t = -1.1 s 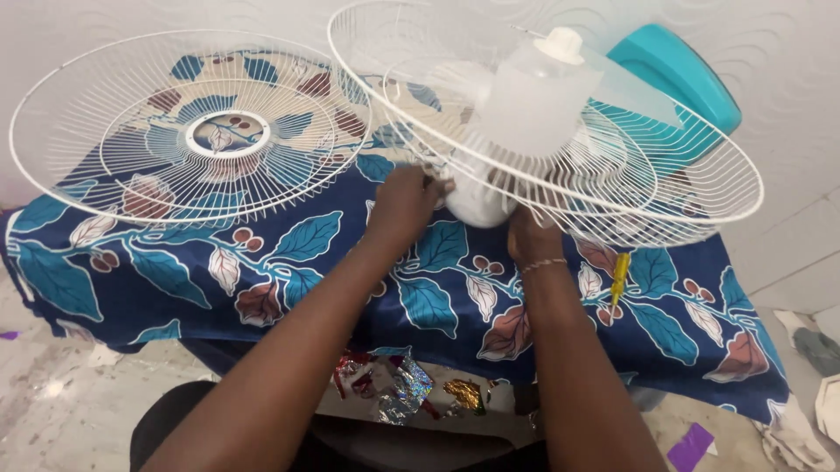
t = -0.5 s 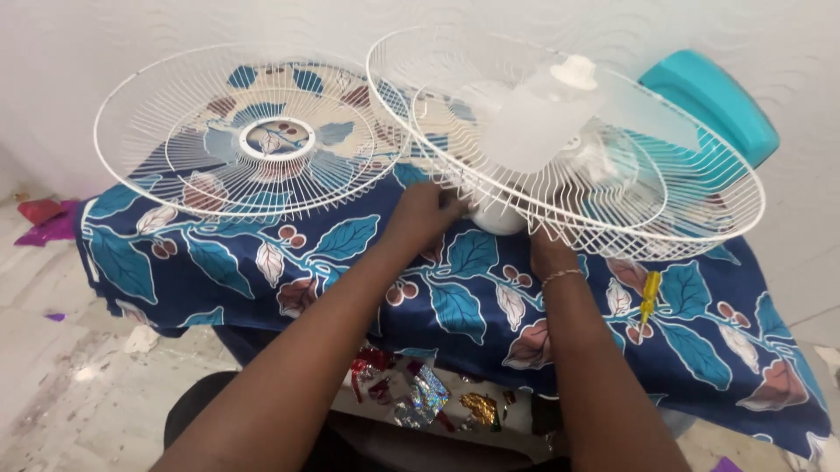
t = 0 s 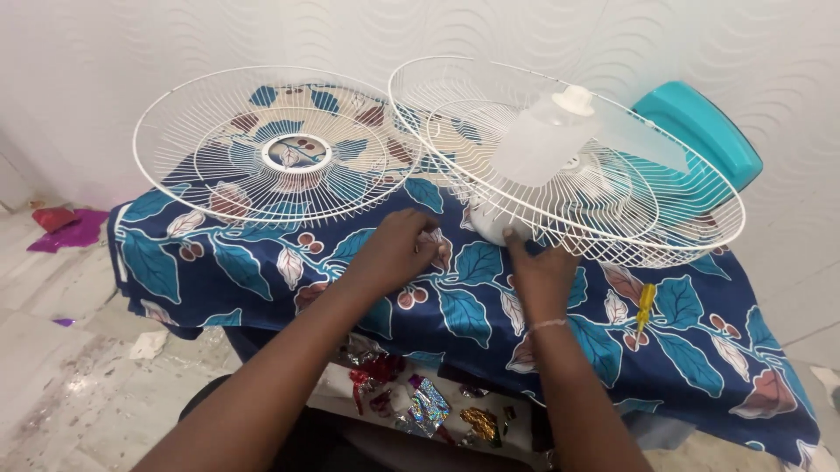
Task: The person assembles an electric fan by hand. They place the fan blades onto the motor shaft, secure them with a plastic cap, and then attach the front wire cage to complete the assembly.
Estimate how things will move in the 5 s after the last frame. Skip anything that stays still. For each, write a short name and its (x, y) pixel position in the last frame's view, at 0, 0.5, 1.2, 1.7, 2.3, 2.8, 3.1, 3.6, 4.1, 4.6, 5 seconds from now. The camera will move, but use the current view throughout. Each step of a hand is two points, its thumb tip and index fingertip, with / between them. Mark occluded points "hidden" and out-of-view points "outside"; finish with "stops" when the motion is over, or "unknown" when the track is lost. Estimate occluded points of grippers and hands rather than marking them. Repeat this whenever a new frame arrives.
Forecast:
white wire front fan cage: (283, 147) (283, 147) (284, 153) (244, 122) (218, 54) (374, 8) (507, 16) (558, 104) (558, 150) (560, 160) (565, 161)
left hand: (439, 249)/(435, 228) (385, 258)/(387, 243) (298, 241)/(295, 229) (234, 152)/(185, 94) (126, 136)/(114, 143) (130, 34)/(149, 28) outside outside/(385, 17) (453, 46)/(394, 63) (425, 21)/(409, 66) (415, 18)/(406, 63)
right hand: (504, 235)/(564, 215) (381, 266)/(388, 233) (343, 217)/(344, 206) (321, 167)/(321, 169) (363, 58)/(340, 84) (610, 2)/(570, 3) (771, 43)/(730, 53) (781, 111)/(784, 128) (758, 156)/(761, 165) (765, 165)/(752, 167) (772, 163)/(750, 169)

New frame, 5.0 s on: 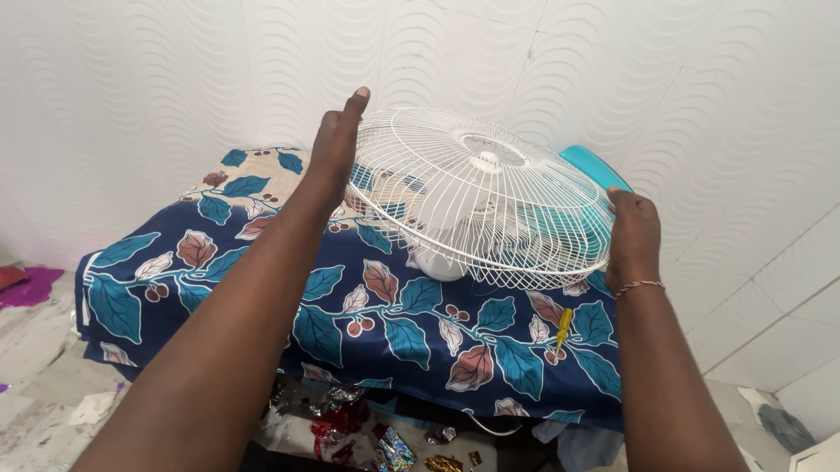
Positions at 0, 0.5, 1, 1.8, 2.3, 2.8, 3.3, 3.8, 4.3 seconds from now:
left hand: (362, 92)/(360, 121) (369, 106)/(351, 122) (372, 105)/(359, 122) (377, 109)/(360, 124) (381, 107)/(358, 115) (380, 108)/(369, 120) (376, 109)/(363, 119) (434, 129)/(408, 91) (442, 69)/(477, 69)
right hand: (615, 189)/(610, 195) (639, 186)/(622, 214) (647, 180)/(623, 188) (627, 177)/(605, 183) (632, 173)/(605, 183) (624, 184)/(604, 187) (633, 185)/(613, 188) (574, 152)/(599, 126) (533, 77)/(531, 60)

